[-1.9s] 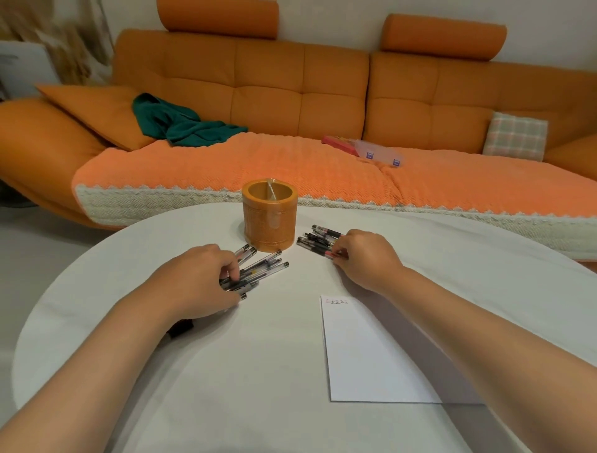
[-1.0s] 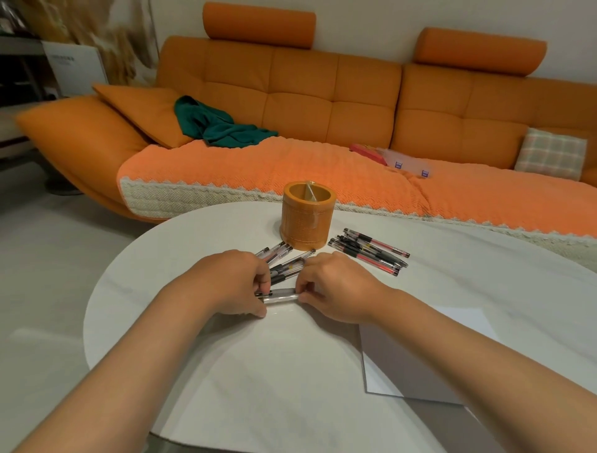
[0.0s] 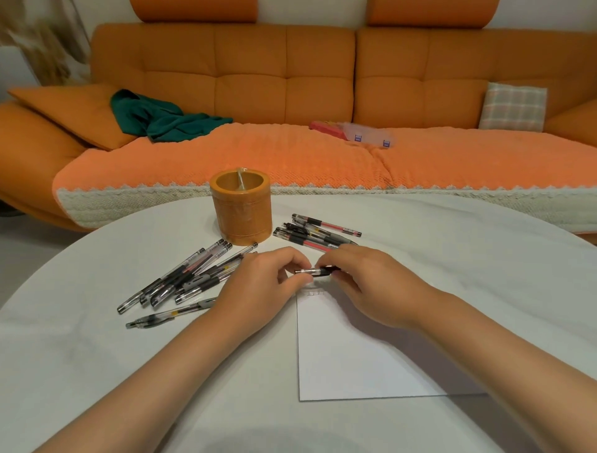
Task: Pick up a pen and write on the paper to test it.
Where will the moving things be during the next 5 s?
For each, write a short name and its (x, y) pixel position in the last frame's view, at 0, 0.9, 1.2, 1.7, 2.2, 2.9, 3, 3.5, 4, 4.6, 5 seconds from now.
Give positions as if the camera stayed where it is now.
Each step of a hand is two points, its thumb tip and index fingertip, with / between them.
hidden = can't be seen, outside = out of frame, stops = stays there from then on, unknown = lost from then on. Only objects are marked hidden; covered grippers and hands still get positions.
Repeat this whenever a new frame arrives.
clear gel pen with black grip: (325, 271) (350, 248) (359, 253) (372, 264) (370, 274) (373, 276) (373, 278) (376, 273) (372, 273) (340, 276) (366, 275)
clear pen cap with black clip: (302, 272) (295, 274) (297, 289) (304, 287) (305, 288) (304, 288) (305, 289) (305, 288) (300, 285) (307, 279) hidden
left hand: (309, 276)/(311, 270) (296, 273)/(294, 270) (294, 288)/(299, 282) (321, 308)/(320, 281) (321, 307)/(321, 281) (321, 307)/(322, 280) (321, 307)/(322, 280) (321, 307)/(323, 280) (296, 283)/(298, 275) (304, 282)/(307, 276) (327, 293)/(329, 293)
right hand: (336, 270)/(319, 268) (349, 254)/(334, 246) (335, 269)/(327, 247) (338, 277)/(346, 280) (337, 286)/(346, 285) (337, 290)/(349, 289) (339, 291)/(350, 288) (340, 285)/(349, 285) (364, 252)/(336, 240) (339, 275)/(324, 274) (311, 299)/(363, 294)

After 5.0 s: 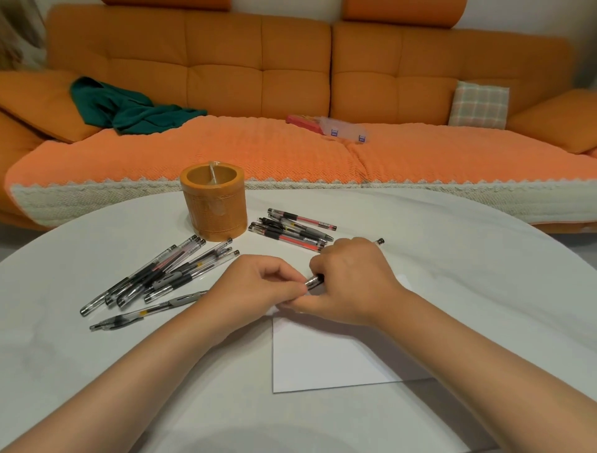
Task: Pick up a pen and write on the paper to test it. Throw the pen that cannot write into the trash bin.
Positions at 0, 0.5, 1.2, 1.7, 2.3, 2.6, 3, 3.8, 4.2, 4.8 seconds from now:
clear gel pen with black grip: (338, 267) (369, 282) outside outside outside hidden hidden hidden hidden hidden
grey retractable pen: (149, 311) (149, 311) (149, 311) (149, 311) (149, 311) (149, 311) (149, 311) (202, 285) (254, 266) (299, 274)
left hand: (302, 286)/(303, 286) (335, 267)/(342, 278) outside outside outside/(595, 303) (465, 280)/(460, 267) (250, 261)/(255, 249) (184, 293)/(193, 283) (234, 273)/(240, 268) (294, 275)/(293, 273)
right hand: (286, 292)/(337, 286) (341, 284)/(353, 265) outside outside outside (480, 284)/(478, 296) (272, 286)/(264, 277) (210, 277)/(213, 278) (269, 262)/(260, 256) (290, 286)/(309, 282)

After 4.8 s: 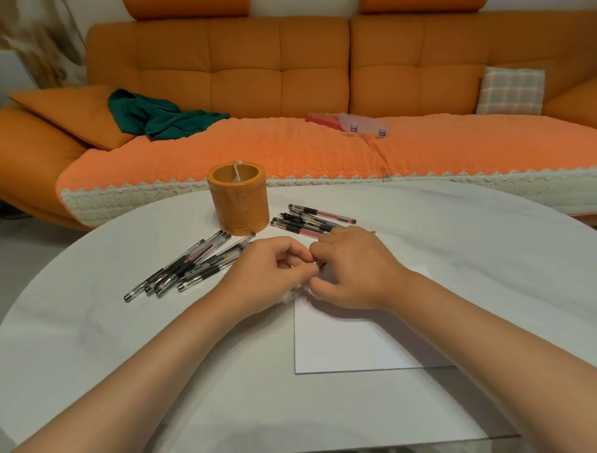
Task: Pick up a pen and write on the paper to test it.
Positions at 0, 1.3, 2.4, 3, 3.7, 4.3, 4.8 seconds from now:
grey retractable pen: (319, 265) (366, 249) (369, 261) (371, 264) (371, 264) (370, 263) (367, 231)
left hand: (314, 265)/(312, 263) (301, 296)/(301, 269) (310, 290)/(314, 270) (310, 290)/(312, 272) (310, 291)/(312, 271) (310, 291)/(312, 271) (308, 286)/(308, 270)
right hand: (310, 275)/(329, 272) (327, 249)/(324, 249) (322, 270)/(334, 270) (323, 274)/(335, 274) (323, 274)/(334, 274) (326, 277)/(337, 274) (321, 222)/(323, 237)

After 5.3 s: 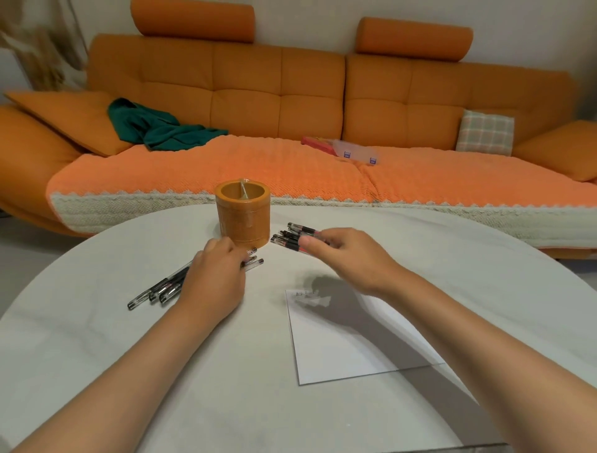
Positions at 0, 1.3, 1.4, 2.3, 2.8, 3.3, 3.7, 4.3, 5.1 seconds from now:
grey retractable pen: (319, 239) (299, 253) stops
clear gel pen with black grip: (252, 265) (271, 265) (276, 266) (331, 277) (340, 274) (336, 267) (335, 265) (351, 265) (343, 271)
left hand: (237, 267)/(245, 262) (265, 263)/(274, 261) (270, 262)/(281, 258) (312, 285)/(309, 277) (309, 277)/(312, 274) (292, 277)/(293, 276) (286, 278)/(289, 274) (313, 304)/(309, 281) (312, 304)/(312, 285)
right hand: (300, 236)/(332, 259) (303, 246)/(283, 236) (293, 254)/(277, 248) (313, 275)/(308, 277) (316, 274)/(316, 281) (329, 266)/(316, 247) (329, 271)/(315, 254) (323, 281)/(328, 285) (320, 285)/(329, 285)

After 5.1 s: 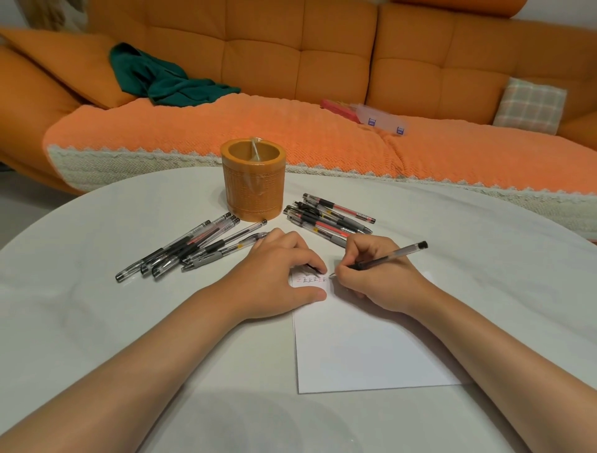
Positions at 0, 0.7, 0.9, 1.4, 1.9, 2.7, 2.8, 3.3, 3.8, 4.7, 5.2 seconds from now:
clear gel pen with black grip: (381, 260) (378, 264) (379, 266) (378, 264) (379, 266) (387, 234) (378, 237) (336, 245) (333, 258) (358, 269) (336, 263)
clear pen cap with black clip: (312, 268) (309, 272) (309, 273) (308, 273) (309, 273) (305, 266) (302, 268) (300, 253) (314, 260) hidden hidden
left hand: (329, 291)/(331, 269) (329, 290)/(327, 272) (329, 291)/(327, 273) (329, 290)/(327, 272) (328, 290)/(326, 271) (290, 269)/(315, 262) (299, 272)/(313, 269) (291, 244)/(300, 246) (303, 254)/(310, 261) (330, 277)/(325, 288) (315, 261)/(314, 270)
right hand: (340, 269)/(351, 270) (339, 275)/(350, 276) (338, 277)/(349, 277) (338, 276)/(350, 277) (338, 277)/(348, 278) (360, 230)/(341, 220) (362, 230)/(341, 217) (340, 252)/(332, 228) (329, 258)/(314, 253) (312, 284)/(357, 288) (299, 277)/(319, 272)

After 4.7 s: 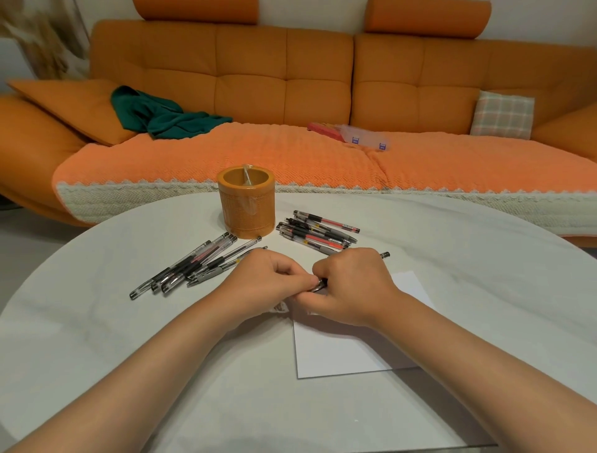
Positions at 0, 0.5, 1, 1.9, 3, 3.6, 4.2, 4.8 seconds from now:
clear gel pen with black grip: (343, 274) (324, 269) (299, 245) stops
grey retractable pen: (218, 270) (218, 270) (234, 258) (264, 251) (362, 259) (357, 243) (341, 257) (341, 259)
left hand: (316, 281)/(312, 290) (303, 267)/(302, 276) (234, 242)/(237, 236) (264, 250)/(265, 253) (318, 305)/(314, 272) (307, 309)/(309, 275) (311, 298)/(308, 276) (310, 292)/(309, 279)
right hand: (301, 288)/(341, 289) (289, 283)/(308, 277) (311, 251)/(307, 243) (315, 236)/(294, 216) (366, 219)/(373, 245) (352, 222)/(318, 241) (321, 276)/(326, 277) (318, 277)/(329, 277)

